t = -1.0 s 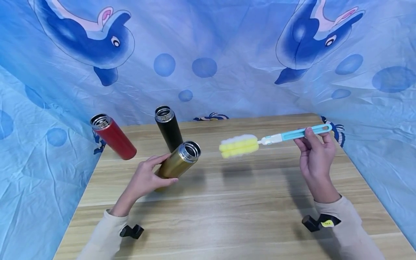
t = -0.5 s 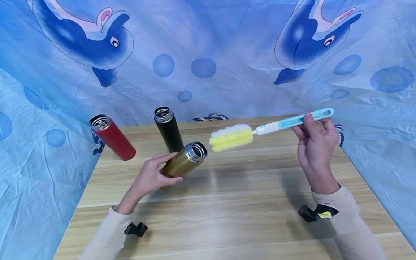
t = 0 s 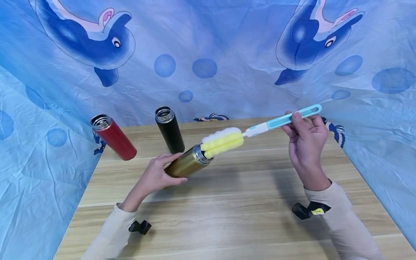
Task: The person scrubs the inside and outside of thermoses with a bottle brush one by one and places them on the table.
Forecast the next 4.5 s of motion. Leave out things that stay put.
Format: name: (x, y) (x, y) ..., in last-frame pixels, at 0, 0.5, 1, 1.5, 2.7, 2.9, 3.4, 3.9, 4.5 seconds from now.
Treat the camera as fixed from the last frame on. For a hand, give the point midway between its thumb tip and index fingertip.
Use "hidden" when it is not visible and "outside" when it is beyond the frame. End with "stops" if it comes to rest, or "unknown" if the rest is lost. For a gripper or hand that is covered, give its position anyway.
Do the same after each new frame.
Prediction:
sponge bottle brush with blue handle: (259, 129) (258, 132) (256, 134) (252, 136) (243, 140) (242, 141) (237, 144) (233, 145) (230, 146)
right hand: (296, 112) (291, 113) (288, 115) (284, 117) (272, 121) (271, 123) (267, 128) (260, 132) (255, 132)

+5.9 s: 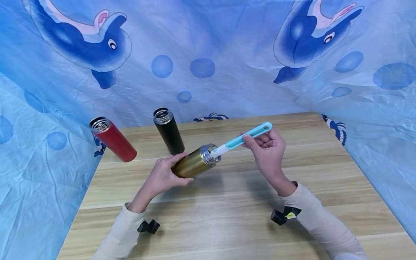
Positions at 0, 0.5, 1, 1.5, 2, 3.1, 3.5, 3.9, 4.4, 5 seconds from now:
sponge bottle brush with blue handle: (220, 150) (220, 149) (221, 149) (217, 153) (212, 156) (217, 154) (220, 153) (219, 154) (212, 157) (209, 159)
right hand: (246, 135) (245, 134) (246, 133) (241, 138) (234, 142) (242, 139) (244, 139) (245, 140) (233, 144) (228, 148)

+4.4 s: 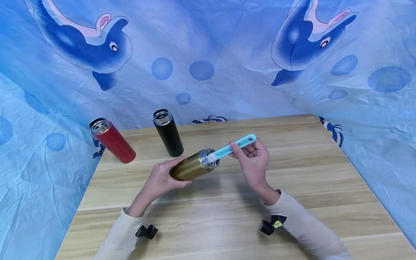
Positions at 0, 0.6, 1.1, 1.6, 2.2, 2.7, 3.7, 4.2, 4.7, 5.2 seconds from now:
gold thermos: (193, 166) (192, 167) (192, 166) (191, 167) (191, 167) (189, 167) (186, 168) (184, 169) stops
sponge bottle brush with blue handle: (211, 157) (208, 160) (215, 156) (220, 155) (225, 153) (228, 153) (234, 150) (237, 149) stops
left hand: (185, 171) (184, 173) (184, 172) (184, 173) (183, 172) (181, 172) (178, 172) (177, 173) stops
right hand: (232, 145) (226, 148) (239, 143) (245, 141) (251, 138) (258, 137) (266, 135) (270, 134) (273, 134) (275, 133)

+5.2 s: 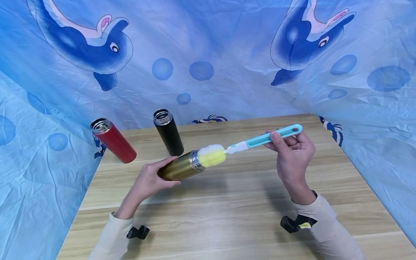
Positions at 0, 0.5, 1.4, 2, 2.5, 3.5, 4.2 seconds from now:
sponge bottle brush with blue handle: (239, 147) (239, 148) (251, 143) (260, 145) (249, 150) (243, 139) (243, 137)
right hand: (274, 132) (274, 134) (289, 132) (299, 133) (286, 135) (279, 127) (278, 127)

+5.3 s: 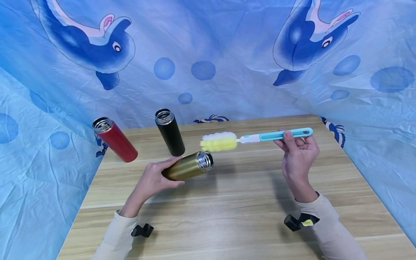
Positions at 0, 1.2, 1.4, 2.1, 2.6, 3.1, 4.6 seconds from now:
gold thermos: (187, 167) (185, 162) (185, 161) (184, 170) (188, 174) (192, 175) (204, 178)
sponge bottle brush with blue handle: (252, 139) (256, 150) (255, 151) (258, 148) (259, 145) (259, 143) (251, 138)
left hand: (178, 171) (177, 167) (177, 167) (180, 169) (185, 175) (189, 174) (198, 172)
right hand: (286, 131) (290, 136) (289, 137) (294, 134) (296, 133) (296, 133) (286, 130)

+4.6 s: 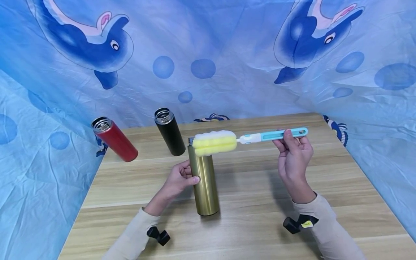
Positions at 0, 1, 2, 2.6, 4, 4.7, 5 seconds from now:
gold thermos: (203, 178) (201, 171) (198, 162) (199, 165) (203, 170) stops
sponge bottle brush with blue handle: (252, 138) (248, 151) (248, 171) (248, 175) (251, 166) (252, 162) (251, 157)
left hand: (198, 172) (193, 166) (190, 158) (193, 160) (196, 166) stops
right hand: (287, 130) (279, 139) (277, 155) (276, 157) (280, 148) (281, 145) (279, 141)

